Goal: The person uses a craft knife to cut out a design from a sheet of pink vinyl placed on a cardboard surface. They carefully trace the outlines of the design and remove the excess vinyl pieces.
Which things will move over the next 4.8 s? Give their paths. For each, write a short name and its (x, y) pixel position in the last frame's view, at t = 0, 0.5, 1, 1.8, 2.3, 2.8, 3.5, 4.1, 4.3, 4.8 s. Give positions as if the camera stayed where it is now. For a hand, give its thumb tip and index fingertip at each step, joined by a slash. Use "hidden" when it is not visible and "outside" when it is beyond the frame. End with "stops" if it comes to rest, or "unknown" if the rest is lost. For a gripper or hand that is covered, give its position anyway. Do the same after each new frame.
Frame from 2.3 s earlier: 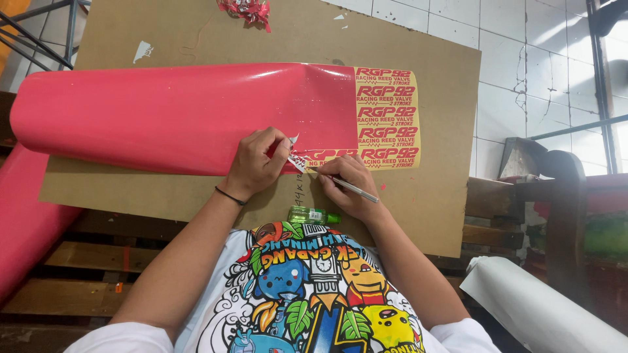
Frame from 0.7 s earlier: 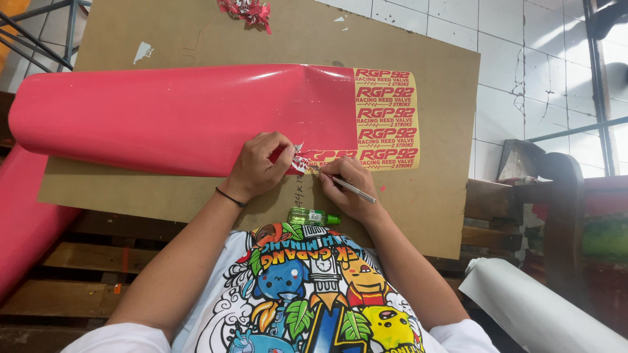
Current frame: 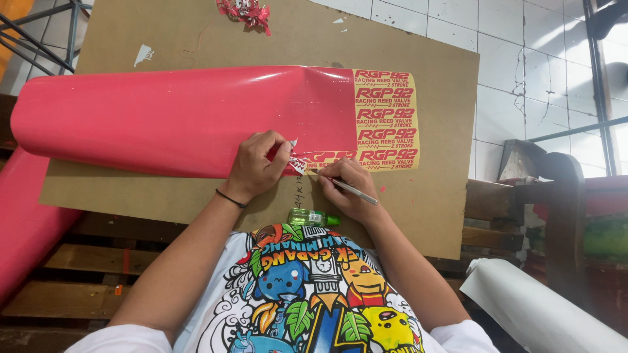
silver craft knife: (350, 189) (347, 188) (348, 188) (347, 187) (346, 187) (345, 186) (345, 187) (350, 191) (346, 201) (361, 190)
right hand: (320, 179)/(322, 175) (317, 178)/(320, 173) (319, 177)/(321, 174) (318, 176)/(320, 170) (317, 177)/(321, 173) (318, 176)/(320, 172) (318, 175)/(320, 172) (319, 179)/(320, 173) (319, 180)/(313, 169) (334, 170)/(322, 156)

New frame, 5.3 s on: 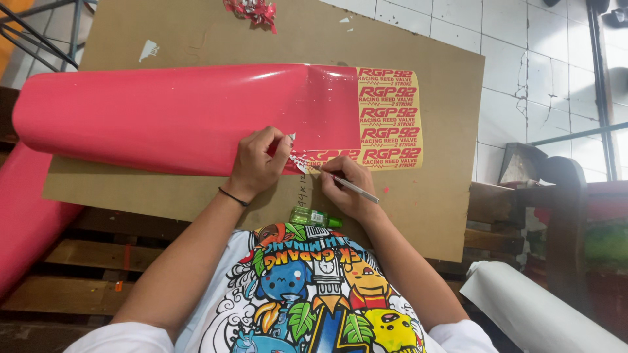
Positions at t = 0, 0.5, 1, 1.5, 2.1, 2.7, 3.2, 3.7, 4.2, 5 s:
silver craft knife: (352, 187) (350, 188) (344, 187) (344, 186) (346, 185) (344, 186) (343, 187) stops
peeled strip of excess vinyl: (294, 157) (293, 155) (291, 156) (287, 155) (284, 153) (281, 154) (281, 153) (276, 151) (271, 147) (268, 146)
left hand: (289, 138)/(283, 149) (282, 135)/(279, 147) (282, 135)/(278, 148) (276, 131)/(273, 144) (270, 130)/(269, 145) (267, 128)/(267, 144) (265, 128)/(267, 143) (257, 124)/(262, 141) stops
right hand: (320, 175)/(321, 166) (320, 177)/(321, 171) (315, 176)/(317, 170) (317, 174)/(318, 169) (318, 172)/(320, 166) (315, 175)/(316, 170) (315, 176)/(316, 171) (313, 175)/(313, 170) (310, 179)/(310, 172) (310, 181)/(310, 175)

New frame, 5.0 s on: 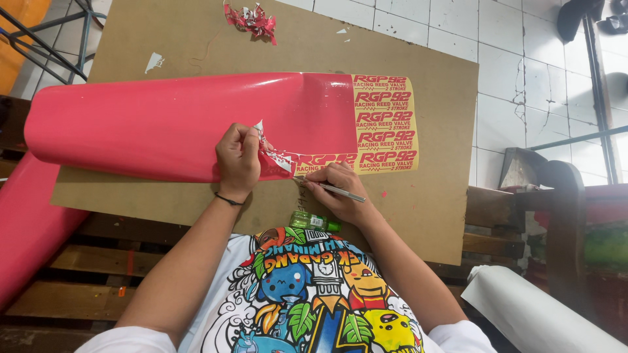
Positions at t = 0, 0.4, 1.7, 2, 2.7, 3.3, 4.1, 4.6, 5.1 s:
silver craft knife: (338, 190) (338, 189) (341, 194) (344, 196) (298, 54) (276, 49) (287, 49) (272, 34) (277, 45)
crumpled wad of pink vinyl scraps: (252, 22) (252, 22) (263, 33) (268, 35) (269, 35) (261, 27) (260, 27) (258, 27) (262, 33)
left hand: (254, 129)/(259, 144) (247, 126)/(253, 139) (266, 24)/(261, 31) (272, 40)/(271, 45) (262, 26)/(265, 27) (258, 26)/(258, 12) (241, 0)/outside (253, 2)/outside (259, 25)/(257, 17)
right hand: (309, 185)/(309, 179) (310, 183)/(309, 175) (314, 186)/(312, 182) (313, 188)/(311, 184) (276, 36)/(278, 31) (263, 32)/(263, 30) (271, 41)/(272, 28) (252, 16)/(252, 11) (266, 35)/(264, 33)

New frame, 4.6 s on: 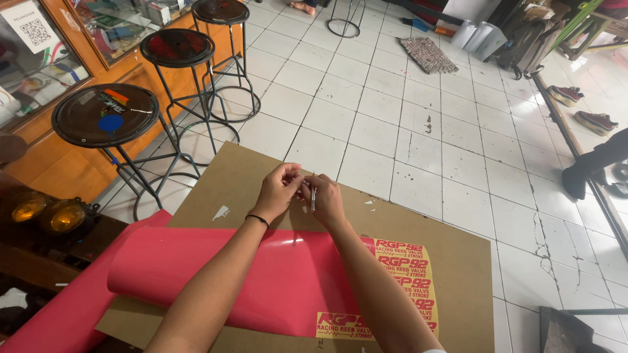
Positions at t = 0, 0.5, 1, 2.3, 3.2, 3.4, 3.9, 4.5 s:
silver craft knife: (313, 198) (315, 203) (318, 212) (329, 202) (339, 198) (340, 199) (361, 207) (356, 217)
left hand: (304, 179)/(301, 170) (304, 189)/(304, 183) (307, 196)/(306, 194) (303, 183)/(302, 184) (316, 186)/(315, 186) (311, 184)/(310, 188) (304, 199)/(306, 199) (318, 178)/(334, 180)
right hand: (301, 186)/(301, 182) (309, 196)/(307, 193) (321, 200)/(321, 203) (325, 194)/(316, 186) (321, 188)/(325, 190) (321, 188)/(324, 190) (345, 191)/(344, 192) (341, 198)/(342, 194)

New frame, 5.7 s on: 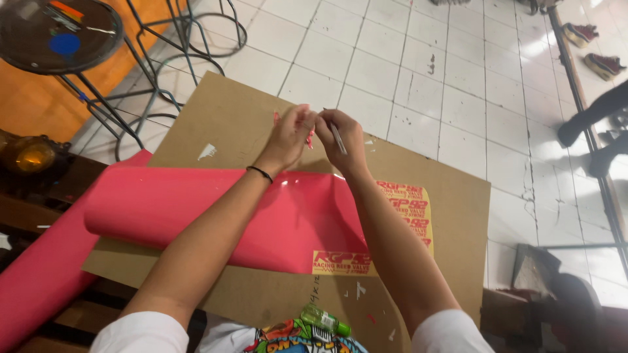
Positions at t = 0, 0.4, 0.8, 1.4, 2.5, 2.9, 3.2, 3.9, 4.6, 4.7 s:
silver craft knife: (337, 136) (361, 162) (433, 231) (431, 256) (405, 280) (404, 279) (404, 278) (411, 276) (401, 264) (400, 265)
pink vinyl sheet with RGP92 decals: (260, 219) (260, 219) (251, 219) (255, 218) (253, 208) stops
left hand: (313, 113)/(312, 111) (312, 145)/(297, 161) (398, 234)/(388, 197) (410, 230)/(399, 197) (350, 240)/(357, 233) (347, 232)/(354, 219) (340, 230)/(349, 214) (370, 256)/(362, 245) (359, 244)/(354, 244) (359, 245)/(354, 244)
right hand: (316, 119)/(316, 119) (345, 145)/(345, 138) (431, 206)/(424, 191) (425, 230)/(416, 216) (381, 264)/(382, 260) (381, 263)/(382, 259) (381, 263)/(382, 258) (389, 260)/(388, 254) (381, 246)/(383, 241) (378, 247)/(380, 242)

